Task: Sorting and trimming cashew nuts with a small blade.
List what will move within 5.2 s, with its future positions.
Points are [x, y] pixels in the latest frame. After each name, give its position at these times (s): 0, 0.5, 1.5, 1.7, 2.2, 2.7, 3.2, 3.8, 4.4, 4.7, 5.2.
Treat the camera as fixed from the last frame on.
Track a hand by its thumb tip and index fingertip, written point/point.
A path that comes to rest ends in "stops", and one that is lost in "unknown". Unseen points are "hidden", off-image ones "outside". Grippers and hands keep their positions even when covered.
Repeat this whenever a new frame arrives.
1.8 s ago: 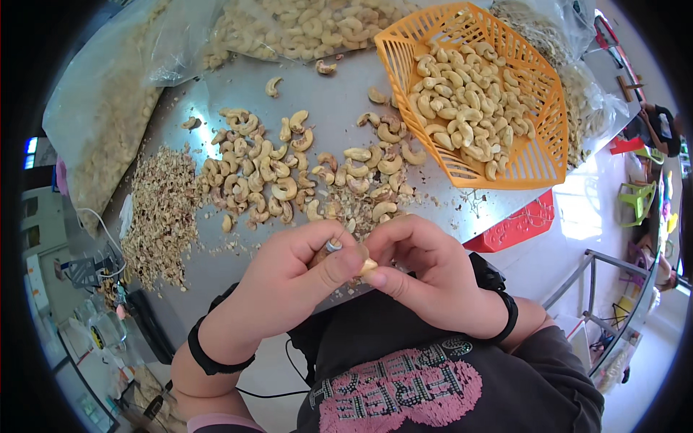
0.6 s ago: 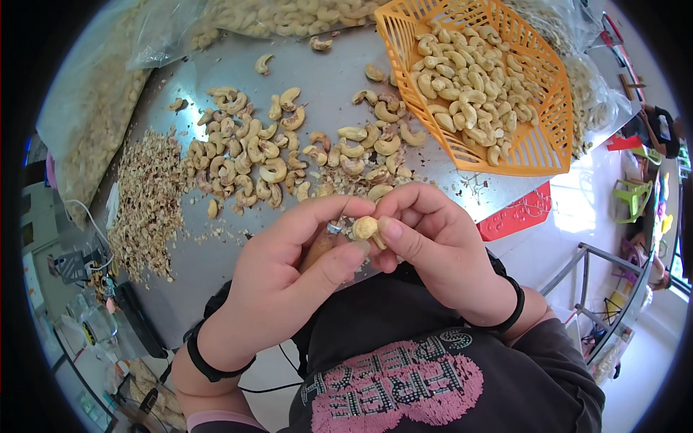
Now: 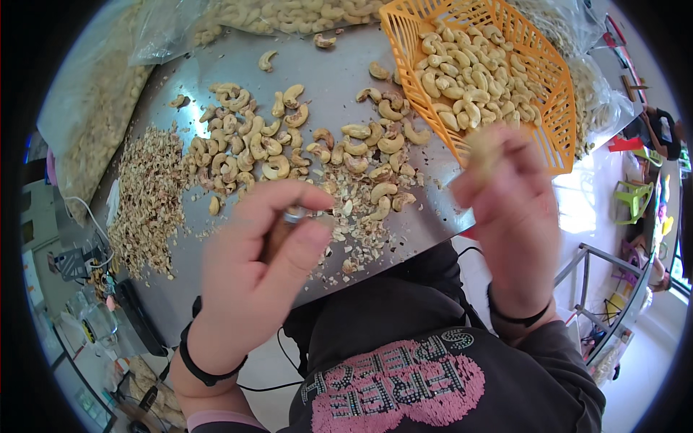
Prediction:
small wooden-handled knife: [289, 220] [300, 180] [320, 119] [323, 154] [345, 196] [368, 233] hidden hidden [367, 245] [365, 247] [362, 249]
cashew nut: [356, 130] [356, 128] [348, 136] [375, 179] [391, 211] [398, 212] [400, 216] [402, 227] [396, 232] [398, 238] [401, 242]
left hand: [318, 229]/[316, 202] [350, 135]/[344, 112] [344, 151]/[340, 131] [368, 190]/[358, 163] [353, 218]/[358, 171] [358, 249]/[372, 186] [360, 245]/[377, 211] [363, 254]/[391, 209] [365, 259]/[386, 206] [356, 254]/[382, 217] [364, 263]/[381, 209]
right hand: [500, 178]/[483, 132] [533, 156]/[531, 122] [436, 222]/[433, 186] [412, 219]/[410, 179] [402, 229]/[396, 214] [414, 230]/[409, 218] [414, 230]/[406, 224] [413, 242]/[408, 228] [411, 250]/[405, 234] [408, 255]/[402, 236] [413, 266]/[406, 243]

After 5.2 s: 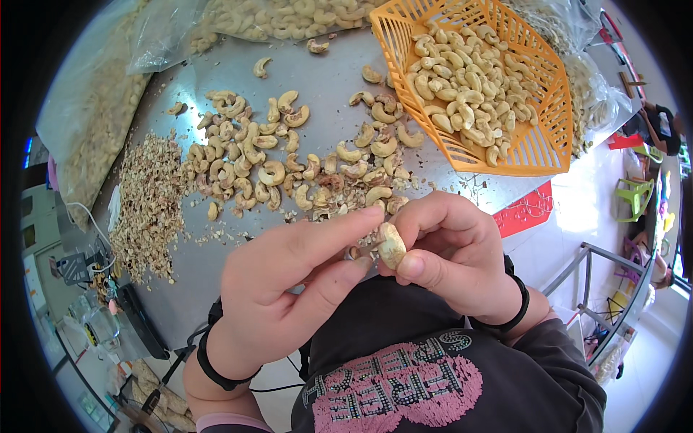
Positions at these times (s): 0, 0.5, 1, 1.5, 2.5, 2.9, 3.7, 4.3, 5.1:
small wooden-handled knife: [353, 253] [363, 247] [353, 260] [350, 257] [364, 266] [367, 272] hidden hidden hidden
cashew nut: [391, 246] [387, 252] [385, 254] [384, 249] [389, 251] [392, 254] [388, 224] [385, 230] [378, 230]
left hand: [356, 267]/[371, 214] [348, 267]/[370, 222] [351, 275]/[377, 226] [352, 274]/[370, 221] [355, 272]/[372, 230] [363, 284]/[383, 233] [355, 259]/[373, 212] [346, 260]/[360, 212] [349, 252]/[361, 207]
right hand: [404, 269]/[397, 247] [400, 275]/[393, 251] [395, 272]/[393, 251] [403, 263]/[393, 241] [406, 231]/[394, 227] [407, 236]/[404, 227] [388, 252]/[394, 199] [385, 258]/[385, 196] [375, 252]/[377, 204]

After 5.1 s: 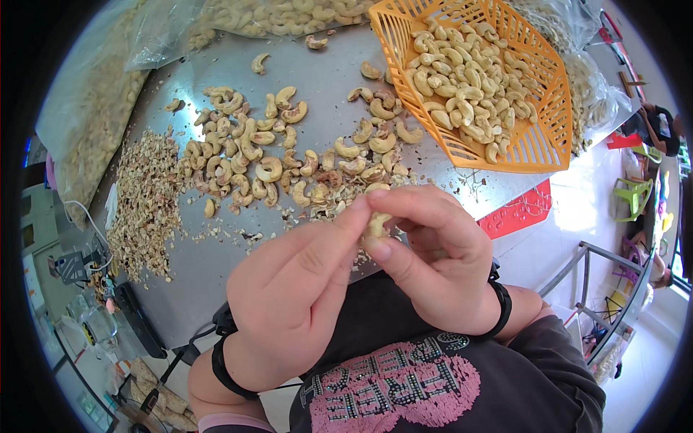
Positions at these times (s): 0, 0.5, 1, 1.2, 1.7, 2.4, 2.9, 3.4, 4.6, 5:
small wooden-handled knife: hidden [351, 243] [351, 243] [351, 244] [352, 244] [345, 238] [351, 247] hidden [304, 191] hidden
cashew nut: [377, 226] [378, 229] [374, 238] [376, 235] [378, 227] [379, 228] [380, 225] [382, 220] [462, 157] hidden
left hand: [347, 249]/[359, 203] [348, 259]/[358, 206] [344, 268]/[358, 217] [347, 267]/[357, 216] [347, 262]/[353, 210] [337, 257]/[355, 214] [355, 264]/[360, 207] [352, 255]/[372, 204] [293, 232]/[301, 183] [244, 179]/[247, 142]
right hand: [374, 249]/[375, 199] [382, 259]/[391, 199] [380, 264]/[388, 214] [381, 261]/[390, 210] [387, 257]/[386, 199] [393, 246]/[383, 194] [390, 246]/[390, 193] [381, 246]/[390, 193] [460, 180]/[472, 134] [522, 146]/[541, 110]

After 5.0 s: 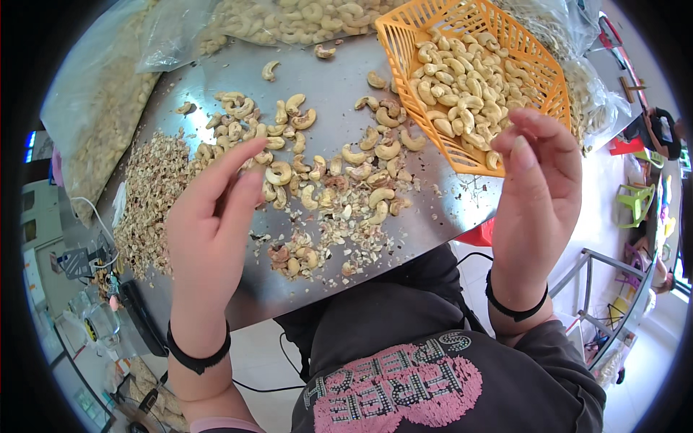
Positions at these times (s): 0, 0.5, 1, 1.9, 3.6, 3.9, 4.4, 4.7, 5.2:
cashew nut: [352, 156] [355, 150] [380, 218] [388, 227] [387, 236] [388, 235] [385, 237] [382, 240] [388, 239]
left hand: [256, 181]/[259, 146] [348, 160]/[351, 141] [347, 235]/[364, 210] [350, 255]/[373, 197] [354, 255]/[374, 211] [358, 259]/[376, 214] [357, 262]/[379, 218] [349, 248]/[374, 215] [360, 259]/[375, 203]
right hand: [518, 151]/[536, 117] [427, 223]/[437, 186] [375, 229]/[350, 204] [383, 255]/[379, 211] [375, 260]/[379, 226] [377, 258]/[380, 226] [371, 263]/[379, 231] [369, 264]/[377, 234] [377, 273]/[386, 233]

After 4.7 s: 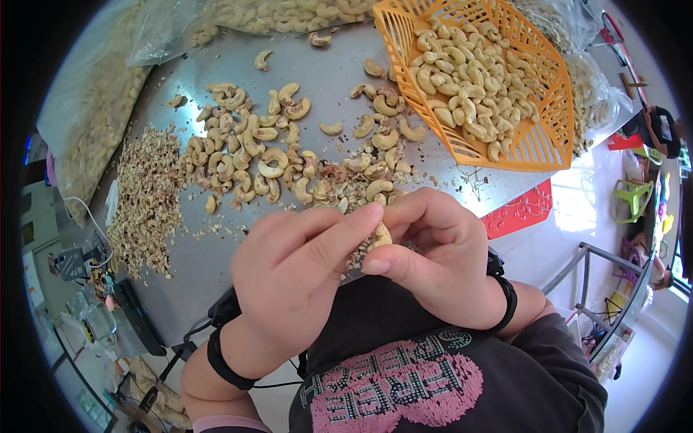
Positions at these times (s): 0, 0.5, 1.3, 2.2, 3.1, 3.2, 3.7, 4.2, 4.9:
small wooden-handled knife: hidden [352, 241] hidden hidden [354, 241] [354, 240] [351, 249] [352, 259] [354, 251]
cashew nut: [381, 237] [388, 236] [385, 246] [376, 210] [378, 214] [376, 213] [381, 222] [388, 231] [382, 231]
left hand: [346, 245]/[372, 210] [357, 256]/[373, 197] [345, 255]/[373, 212] [335, 247]/[343, 187] [346, 249]/[360, 190] [346, 249]/[361, 191] [344, 258]/[360, 194] [351, 273]/[374, 213] [350, 265]/[366, 210]
right hand: [367, 263]/[375, 230] [376, 272]/[385, 229] [371, 282]/[382, 235] [398, 199]/[359, 208] [396, 203]/[376, 200] [396, 199]/[375, 201] [403, 214]/[385, 208] [406, 233]/[387, 218] [396, 233]/[390, 221]

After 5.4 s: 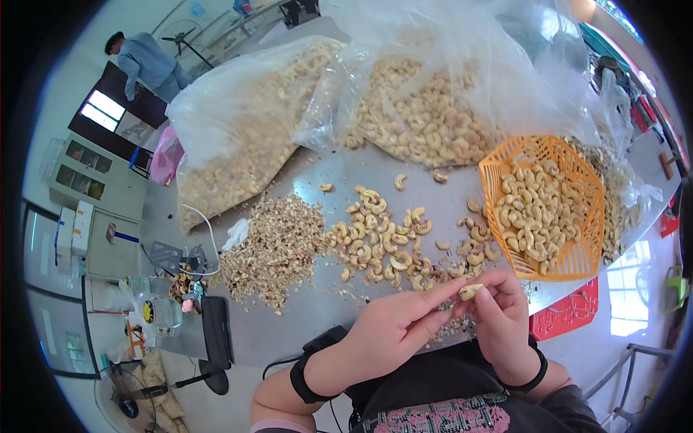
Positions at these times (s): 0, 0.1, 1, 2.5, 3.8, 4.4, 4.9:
small wooden-handled knife: hidden hidden hidden [433, 295] [436, 308] [430, 308] [429, 311]
cashew nut: [470, 291] [469, 293] [462, 289] [454, 287] [452, 305] stops
left hand: [439, 319]/[456, 282] [439, 320]/[455, 283] [417, 302]/[453, 279] [428, 308]/[450, 272] [419, 317]/[446, 292] [422, 314]/[444, 288] [413, 321]/[438, 297]
right hand: [481, 293]/[476, 287] [480, 294]/[475, 289] [465, 294]/[465, 284] [458, 295]/[460, 281] [455, 308]/[456, 297] [454, 308]/[455, 296] [447, 318]/[452, 300]

